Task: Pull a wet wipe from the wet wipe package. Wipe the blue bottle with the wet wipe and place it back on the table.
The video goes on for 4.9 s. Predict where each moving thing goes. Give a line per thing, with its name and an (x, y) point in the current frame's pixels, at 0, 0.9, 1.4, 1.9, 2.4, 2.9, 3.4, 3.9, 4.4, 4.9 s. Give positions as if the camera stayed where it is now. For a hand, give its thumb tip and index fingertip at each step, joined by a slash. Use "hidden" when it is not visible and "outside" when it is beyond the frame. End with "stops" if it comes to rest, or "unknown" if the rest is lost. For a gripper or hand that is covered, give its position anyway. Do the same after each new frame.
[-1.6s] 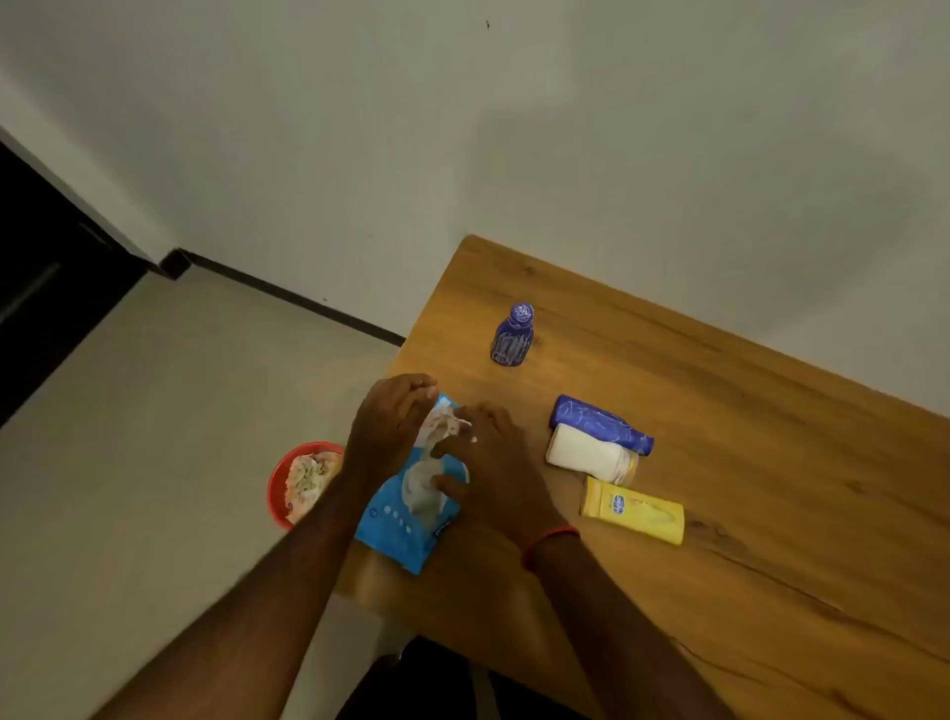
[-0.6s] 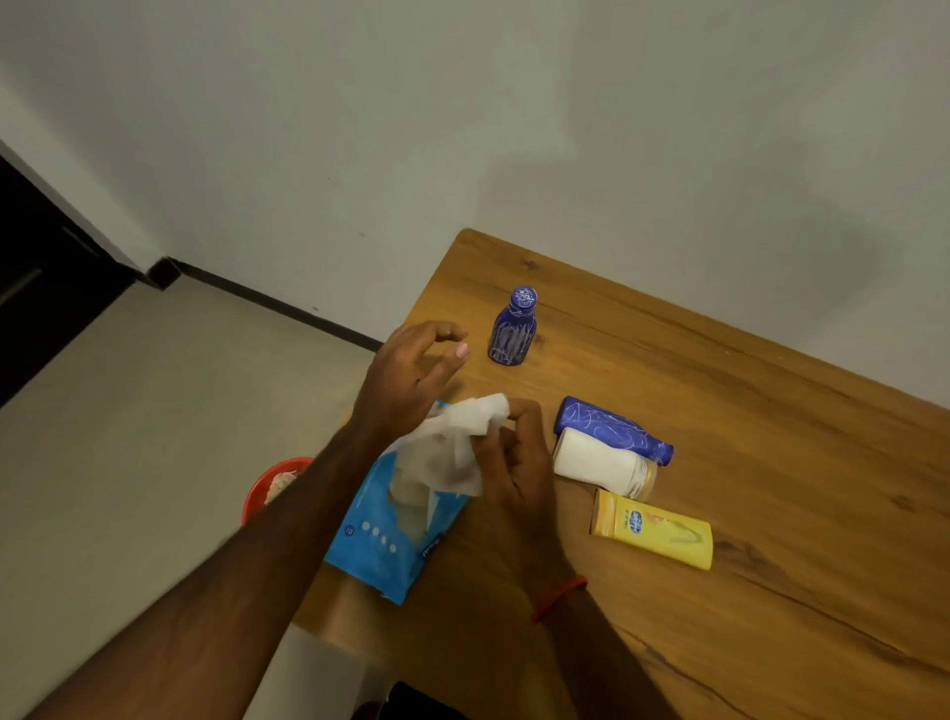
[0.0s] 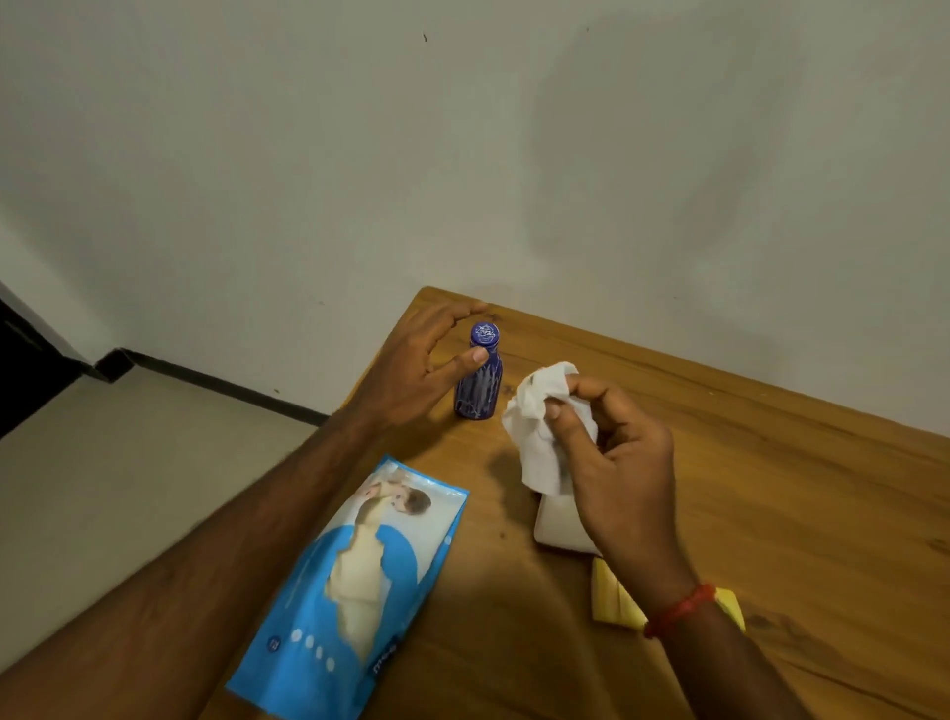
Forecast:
white wet wipe: (543, 428) (525, 432) (671, 550) outside outside outside (683, 686) outside (665, 705) outside
blue narrow-necked bottle: (479, 376) (509, 405) (585, 548) outside outside (643, 701) (637, 694) (652, 710) (642, 700) outside
left hand: (480, 348)/(481, 307) (528, 370)/(536, 334) (624, 487)/(631, 435) (737, 707)/(754, 671) (710, 700)/(717, 656) (684, 653)/(701, 610) (669, 628)/(703, 623) (672, 667)/(698, 630) (679, 690)/(690, 597) outside/(698, 618)
right hand: (551, 402)/(556, 380) (537, 435)/(528, 418) (673, 537)/(740, 525) outside/(783, 717) outside outside (697, 703)/(705, 680) outside (689, 718)/(698, 703) outside

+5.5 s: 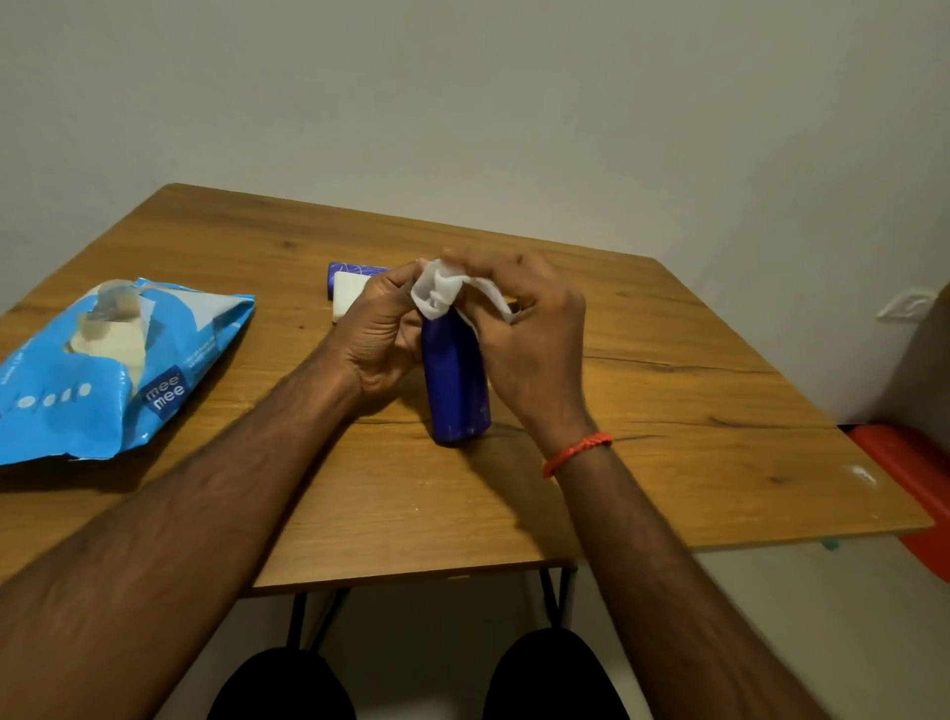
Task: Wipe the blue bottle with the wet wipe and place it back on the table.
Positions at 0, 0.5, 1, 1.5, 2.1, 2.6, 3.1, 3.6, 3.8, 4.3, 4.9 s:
white wet wipe: (441, 290) (486, 433) (433, 427) (467, 423) (473, 371) (464, 326) (484, 384) (479, 304) (481, 281) (561, 318) (494, 323)
blue narrow-necked bottle: (453, 362) (452, 349) (425, 360) (434, 355) (451, 355) (467, 356) (467, 354) (480, 359) (487, 379) (484, 356) (475, 388)
left hand: (450, 273)/(465, 272) (420, 259)/(449, 267) (428, 258)/(448, 286) (416, 256)/(448, 271) (435, 272)/(454, 258) (442, 276)/(459, 262) (455, 283)/(460, 255) (461, 291)/(470, 264) (467, 293)/(482, 265) (481, 288)/(488, 254) (508, 334)/(517, 295)
right hand: (463, 285)/(456, 248) (509, 416)/(499, 403) (443, 451)/(441, 427) (482, 422)/(473, 400) (471, 357)/(476, 341) (471, 333)/(477, 318) (490, 393)/(488, 365) (489, 302)/(480, 275) (489, 274)/(484, 250) (559, 285)/(569, 266) (516, 332)/(480, 294)

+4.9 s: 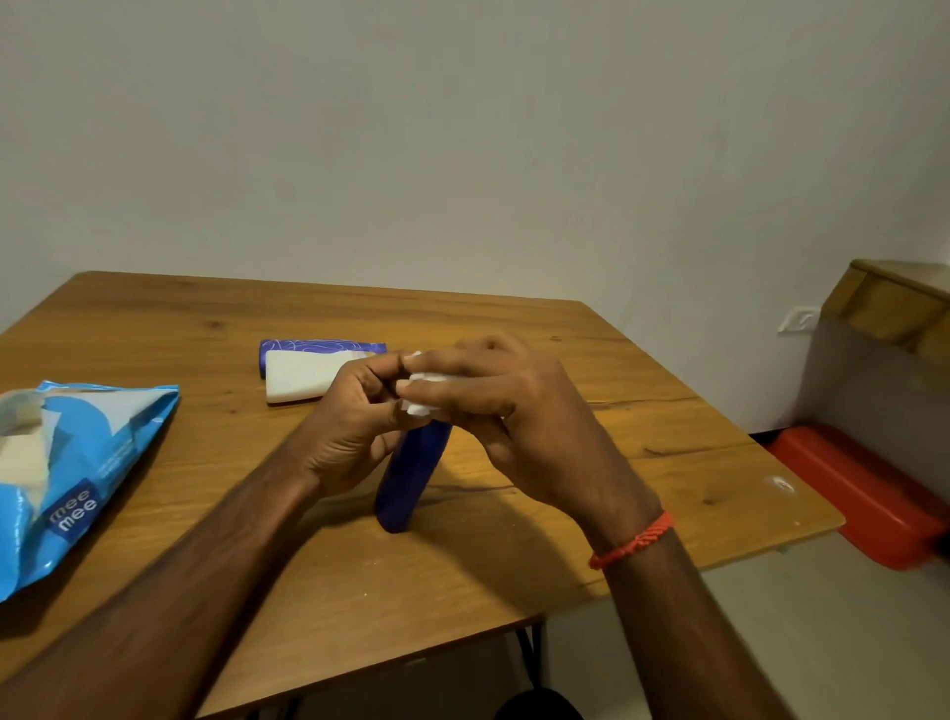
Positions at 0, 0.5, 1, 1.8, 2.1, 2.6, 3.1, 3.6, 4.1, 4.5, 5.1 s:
white wet wipe: (425, 393) (423, 377) (559, 358) (412, 407) (407, 398) (397, 498) (373, 447) (405, 447) (448, 500) (452, 474) (396, 472)
blue narrow-necked bottle: (414, 457) (412, 450) (416, 432) (391, 419) (396, 423) (370, 430) (383, 434) (395, 435) (398, 436) (406, 441) (378, 455)
left hand: (440, 402)/(447, 361) (429, 394)/(427, 352) (420, 379)/(416, 334) (395, 354)/(401, 329) (397, 351)/(399, 327) (375, 343)/(373, 333) (382, 355)/(379, 343) (393, 354)/(393, 339) (383, 352)/(390, 334) (378, 352)/(402, 340) (391, 348)/(425, 351)
right hand: (446, 399)/(408, 368) (440, 388)/(442, 378) (579, 338)/(605, 317) (415, 400)/(420, 385) (429, 389)/(423, 366) (408, 506)/(396, 489) (369, 442)/(369, 422) (393, 424)/(396, 403) (436, 470)/(437, 453) (446, 497)/(455, 431) (393, 472)/(390, 439)

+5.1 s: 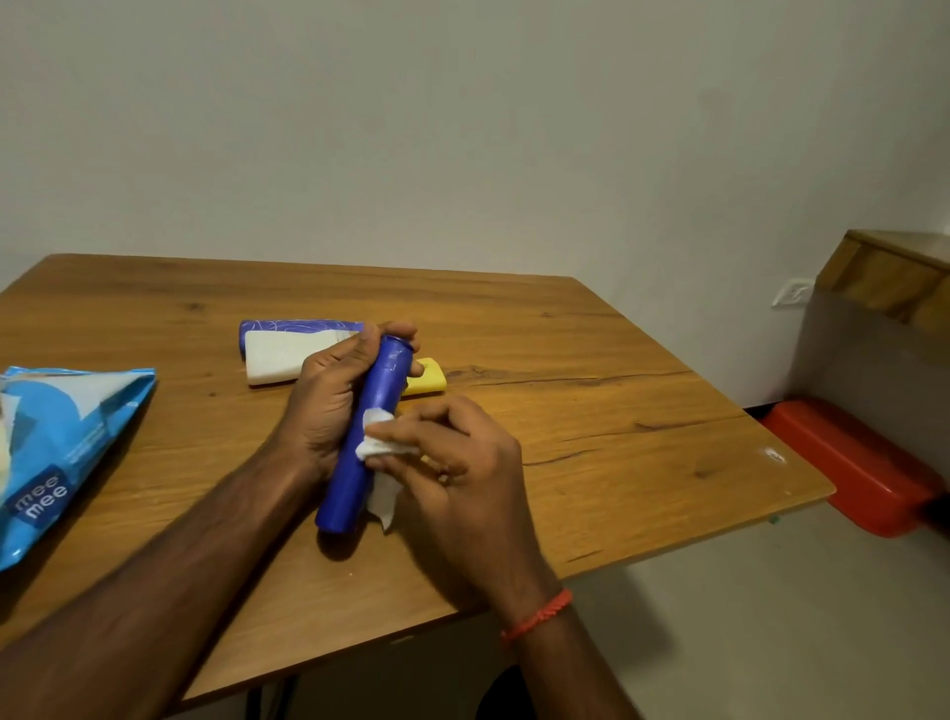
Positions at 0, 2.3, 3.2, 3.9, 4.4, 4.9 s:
white wet wipe: (382, 453) (365, 422) (389, 409) (343, 279) (322, 283) (304, 267)
blue narrow-necked bottle: (365, 436) (346, 465) (357, 345) (317, 234) (300, 249) (283, 231)
left hand: (375, 326)/(411, 329) (370, 328)/(389, 362) (350, 283)/(351, 284) (305, 233)/(294, 206) (287, 246)/(277, 230) (268, 249)/(260, 236)
right hand: (379, 452)/(375, 419) (357, 427)/(365, 414) (358, 368)/(382, 310) (321, 243)/(334, 215) (305, 254)/(315, 233) (290, 239)/(304, 226)

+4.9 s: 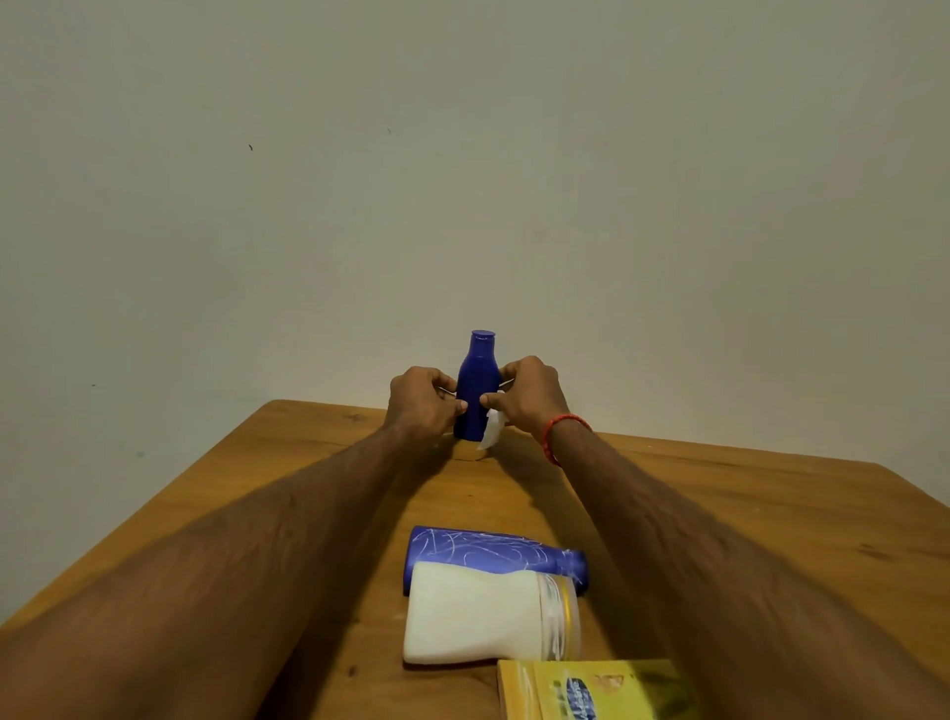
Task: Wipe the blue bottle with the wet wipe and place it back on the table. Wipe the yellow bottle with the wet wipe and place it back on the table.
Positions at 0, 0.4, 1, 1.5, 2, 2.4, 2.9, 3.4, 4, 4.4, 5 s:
white wet wipe: (493, 428) (503, 422) (588, 470) (676, 573) outside outside outside outside outside outside outside
yellow lotion bottle: (601, 698) (601, 698) (601, 698) (601, 698) (601, 698) outside outside outside outside outside outside
left hand: (458, 406)/(452, 389) (466, 397)/(445, 380) (493, 421)/(481, 407) (493, 545)/(485, 512) (566, 659)/(542, 577) outside/(577, 620) outside outside/(546, 683) outside/(686, 657) outside outside
right hand: (482, 396)/(499, 378) (490, 392)/(508, 374) (566, 438)/(580, 417) (660, 543)/(700, 547) outside outside outside outside outside outside outside

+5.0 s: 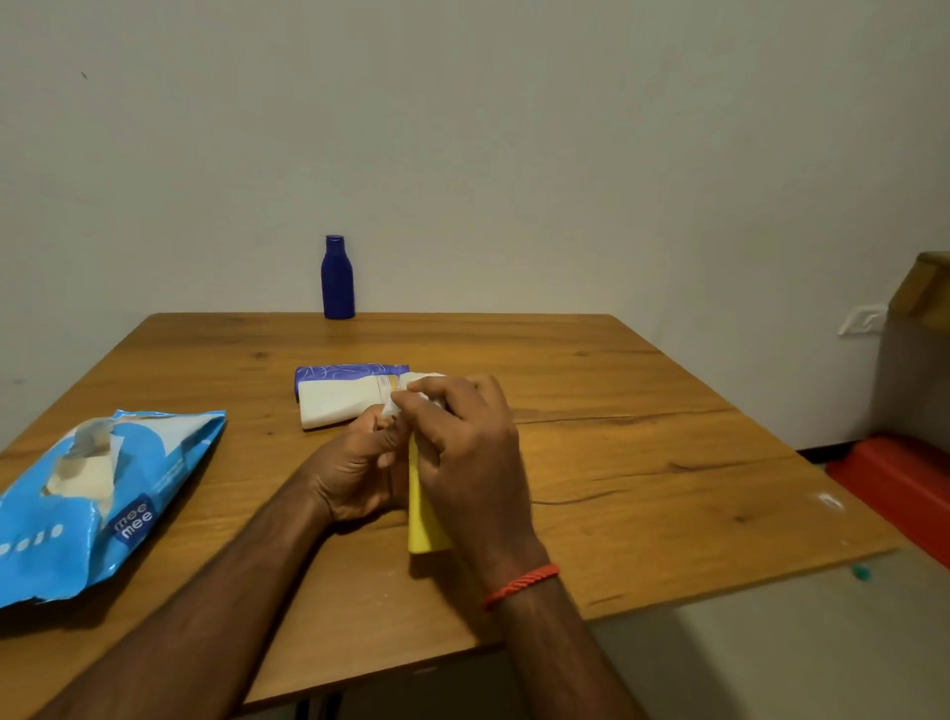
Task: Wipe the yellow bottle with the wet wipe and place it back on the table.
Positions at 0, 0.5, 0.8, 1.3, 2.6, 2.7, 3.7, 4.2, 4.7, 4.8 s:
white wet wipe: (407, 393) (426, 472) (425, 382) (453, 518) (426, 518) (435, 531) (422, 431) (491, 428) (507, 431) (519, 420)
yellow lotion bottle: (426, 480) (431, 450) (439, 464) (441, 456) (442, 449) (448, 454) hidden hidden (425, 469) (432, 469)
left hand: (428, 424)/(450, 405) (413, 407)/(452, 399) (430, 420)/(457, 418) (427, 416)/(460, 405) (430, 417)/(467, 403) (436, 423)/(471, 401) unknown
right hand: (414, 422)/(405, 391) (432, 498)/(423, 476) (440, 390)/(438, 373) (457, 525)/(452, 516) (421, 541)/(419, 523) (434, 555)/(432, 540) (452, 445)/(429, 425) (504, 414)/(498, 388) (519, 420)/(512, 389) (531, 418)/(531, 370)

